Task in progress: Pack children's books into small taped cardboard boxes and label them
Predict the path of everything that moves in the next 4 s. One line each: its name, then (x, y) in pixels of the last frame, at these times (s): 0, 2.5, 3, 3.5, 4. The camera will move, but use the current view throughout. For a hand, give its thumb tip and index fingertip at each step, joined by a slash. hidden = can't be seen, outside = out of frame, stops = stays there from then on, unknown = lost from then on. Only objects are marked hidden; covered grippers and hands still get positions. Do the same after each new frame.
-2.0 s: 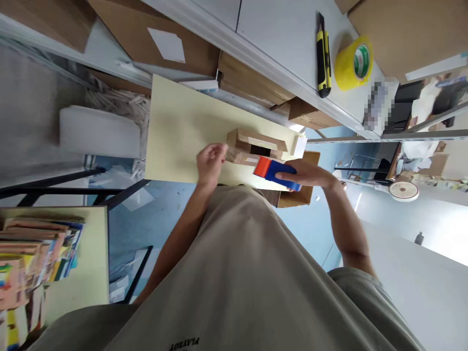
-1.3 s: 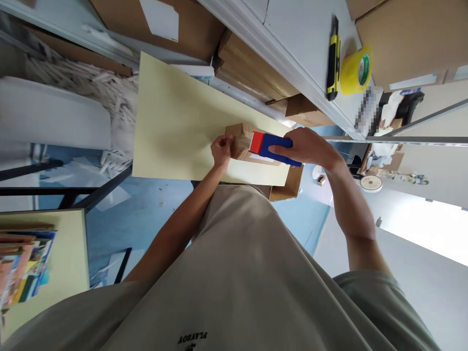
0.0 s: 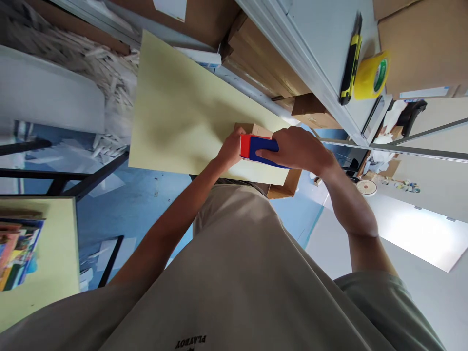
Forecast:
small cardboard box: (252, 133) (261, 149) (266, 137) (241, 134) (257, 136)
orange and blue tape dispenser: (262, 149) (291, 152) (297, 153) (271, 159) (275, 169)
left hand: (252, 140)/(248, 140) (250, 142)/(241, 141) (246, 143)/(241, 133) (212, 148)/(210, 140) (261, 169)/(260, 160)
right hand: (253, 153)/(272, 152) (296, 152)/(284, 158) (300, 154)/(288, 160) (275, 158)/(264, 164) (275, 176)/(273, 171)

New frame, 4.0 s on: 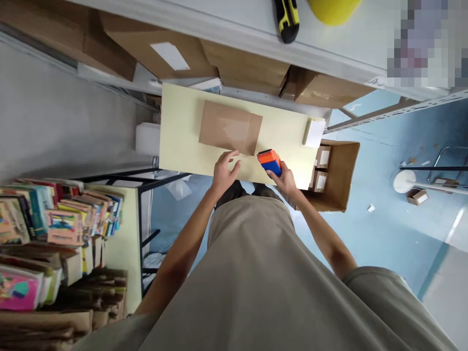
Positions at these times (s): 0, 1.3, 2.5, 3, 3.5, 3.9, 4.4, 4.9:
small cardboard box: (230, 127) (230, 127) (230, 127) (227, 119) (233, 122) (240, 123) (236, 130) (236, 134)
orange and blue tape dispenser: (270, 163) (278, 182) (283, 158) (279, 161) (265, 168) (282, 143) (257, 152) (245, 164)
left hand: (240, 161)/(240, 152) (267, 181)/(263, 183) (239, 148)/(235, 148) (245, 132)/(233, 132) (238, 149)/(225, 140) (242, 148)/(231, 141) (225, 150)/(218, 127) (261, 129)/(243, 109)
right hand: (266, 170)/(274, 167) (278, 193)/(279, 179) (281, 165)/(288, 156) (276, 169)/(282, 162) (262, 178)/(265, 170) (278, 151)/(283, 143) (259, 160)/(256, 151) (246, 171)/(240, 167)

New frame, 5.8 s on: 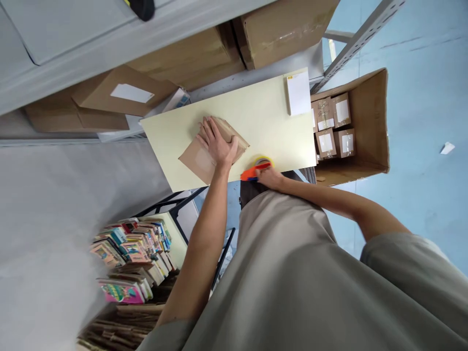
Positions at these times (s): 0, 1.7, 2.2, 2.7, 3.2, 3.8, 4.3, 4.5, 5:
small cardboard box: (212, 150) (200, 150) (190, 151) (193, 154) stops
orange and blue tape dispenser: hidden hidden (230, 116) (103, 63) outside outside stops
left hand: (237, 137)/(212, 116) (231, 161)/(232, 143) (223, 150)/(227, 143) (86, 110)/(105, 92) (58, 27)/outside outside outside outside outside

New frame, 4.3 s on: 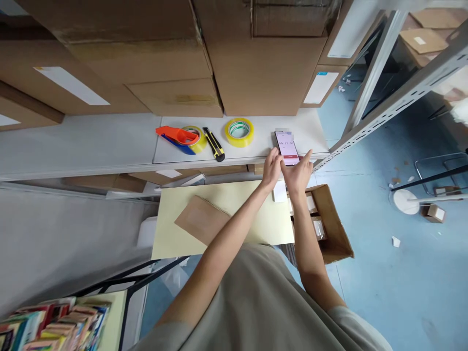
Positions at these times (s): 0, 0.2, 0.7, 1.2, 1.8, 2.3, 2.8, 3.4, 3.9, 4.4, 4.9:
small cardboard box: (203, 220) (203, 220) (203, 220) (203, 220) (204, 220) (206, 221) (212, 217) (230, 216) (229, 218) (229, 206) (232, 212)
smartphone: (287, 147) (275, 148) (132, 151) (140, 143) stops
left hand: (282, 155)/(279, 143) (266, 162)/(265, 145) (110, 161)/(123, 153) (129, 164)/(132, 155) (219, 226)/(210, 211) (223, 224)/(210, 210) (199, 195)/(197, 202) (218, 222)/(217, 221) (217, 220)/(221, 219) (216, 226)/(213, 217) (207, 229)/(211, 220)
right hand: (283, 159)/(311, 146) (267, 166)/(300, 148) (138, 165)/(152, 135) (133, 157)/(152, 138) (240, 223)/(243, 220) (232, 225)/(224, 214) (236, 214)/(231, 216) (245, 214)/(252, 209) (245, 214)/(246, 214) (246, 220)/(248, 215) (260, 225)/(256, 214)

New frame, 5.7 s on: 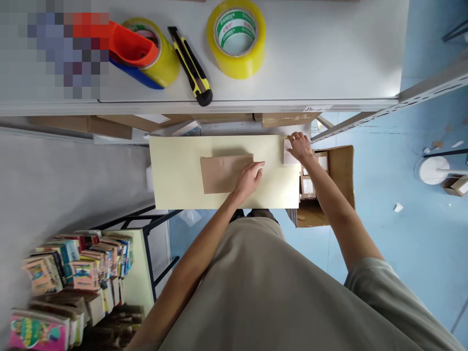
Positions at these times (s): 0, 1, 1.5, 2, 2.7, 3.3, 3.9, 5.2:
white adhesive label: (291, 152) (282, 198) (246, 174) (216, 175) (177, 193) (192, 185) (206, 187) (228, 175)
label backing paper: hidden hidden hidden hidden (145, 190) (62, 181) hidden hidden
left hand: (260, 169)/(267, 164) (288, 170)/(289, 170) (221, 183)/(228, 185) (191, 187)/(198, 188) (156, 184)/(159, 185) (127, 157)/(131, 157) (191, 186)/(196, 189) (214, 173)/(215, 176)
right hand: (285, 147)/(286, 137) (285, 197)/(287, 197) (251, 158)/(257, 155) (217, 157)/(227, 152) (179, 193)/(192, 196) (186, 197)/(202, 200) (220, 190)/(229, 188) (245, 177)/(244, 181)

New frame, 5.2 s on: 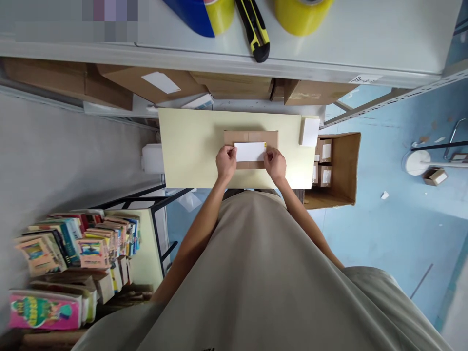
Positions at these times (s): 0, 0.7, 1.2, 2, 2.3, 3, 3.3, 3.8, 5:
small cardboard box: (251, 149) (251, 149) (251, 149) (251, 149) (251, 149) (251, 149) (251, 149) (251, 147) (249, 172)
left hand: (235, 148)/(235, 151) (235, 146)/(236, 150) (234, 147)/(236, 150) (235, 147)/(237, 149) (233, 149)/(233, 146) (241, 158)/(236, 145) (237, 156)/(238, 144) (233, 173)/(232, 159) (229, 166)/(230, 163)
right hand: (266, 154)/(265, 158) (265, 151)/(266, 155) (246, 164)/(255, 145) (239, 160)/(238, 142) (239, 163)/(236, 147) (254, 166)/(258, 150) (246, 161)/(248, 145) (272, 166)/(274, 157) (276, 184)/(271, 183)

